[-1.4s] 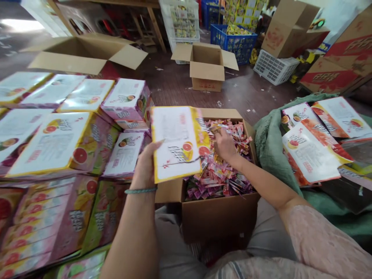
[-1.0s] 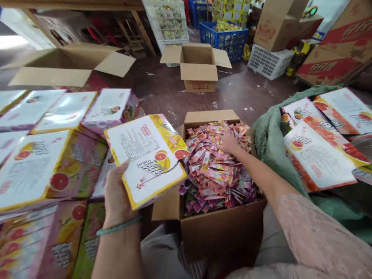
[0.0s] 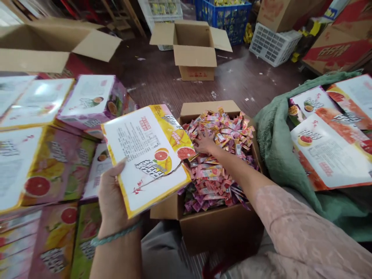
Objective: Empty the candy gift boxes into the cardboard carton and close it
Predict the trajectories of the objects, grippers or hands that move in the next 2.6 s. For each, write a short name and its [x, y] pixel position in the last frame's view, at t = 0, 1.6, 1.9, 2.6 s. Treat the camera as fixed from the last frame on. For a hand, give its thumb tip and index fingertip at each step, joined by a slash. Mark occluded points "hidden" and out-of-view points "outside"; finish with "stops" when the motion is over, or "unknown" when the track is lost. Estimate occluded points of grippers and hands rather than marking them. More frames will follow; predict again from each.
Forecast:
yellow grapefruit gift box: [148, 157] outside outside hidden
pile of colorful candy packets: [218, 159] [240, 166] stops
left hand: [132, 164]/[135, 149] [333, 137]/[302, 131] [302, 160]/[282, 141] [262, 190]/[254, 175]
right hand: [189, 145]/[192, 139] outside outside [315, 189]/[333, 162]

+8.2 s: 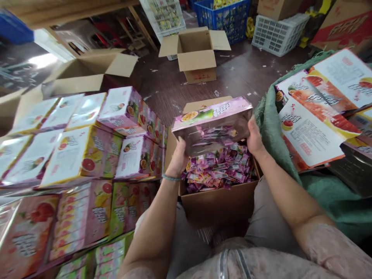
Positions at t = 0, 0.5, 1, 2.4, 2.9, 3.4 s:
purple passion fruit gift box: [213, 126] [186, 107] [150, 112] [178, 118] [189, 127] [162, 117]
pile of colorful candy packets: [220, 167] [220, 167] [211, 153] [218, 157] [206, 168] [206, 168]
left hand: [176, 130]/[182, 124] [152, 128]/[170, 122] [112, 136]/[135, 127] [157, 140]/[179, 137] [170, 142]/[184, 140] [138, 139]/[156, 133]
right hand: [245, 124]/[236, 108] [243, 125]/[234, 115] [191, 157]/[192, 140] [218, 166]/[223, 150] [203, 133]/[208, 115] [197, 145]/[193, 145]

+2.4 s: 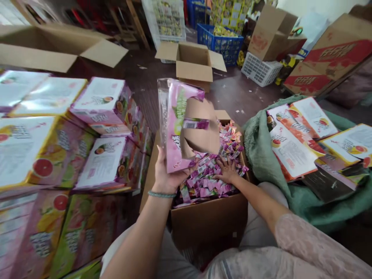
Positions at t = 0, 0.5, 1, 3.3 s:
purple passion fruit gift box: [185, 126] [195, 135] [172, 122] hidden
pile of colorful candy packets: [212, 167] [215, 173] stops
left hand: [160, 146]/[183, 144] [173, 148]/[187, 148] [142, 142]/[162, 137] unknown
right hand: [212, 176]/[216, 160] [213, 143]/[218, 126] [204, 154]/[198, 153] [238, 186]/[242, 171]

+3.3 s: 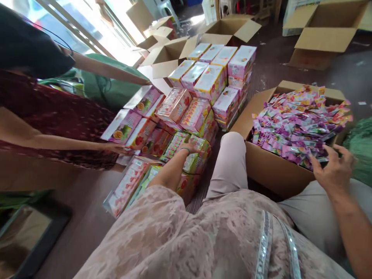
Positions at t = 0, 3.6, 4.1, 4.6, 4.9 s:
green and pink lime gift box: hidden [303, 110] [296, 80] [268, 94] [250, 84]
pile of colorful candy packets: [299, 124] [299, 124] [299, 124] [299, 124] [289, 126]

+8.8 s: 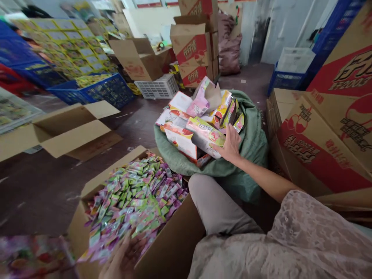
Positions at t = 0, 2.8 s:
right hand: [212, 142]/[225, 123] outside

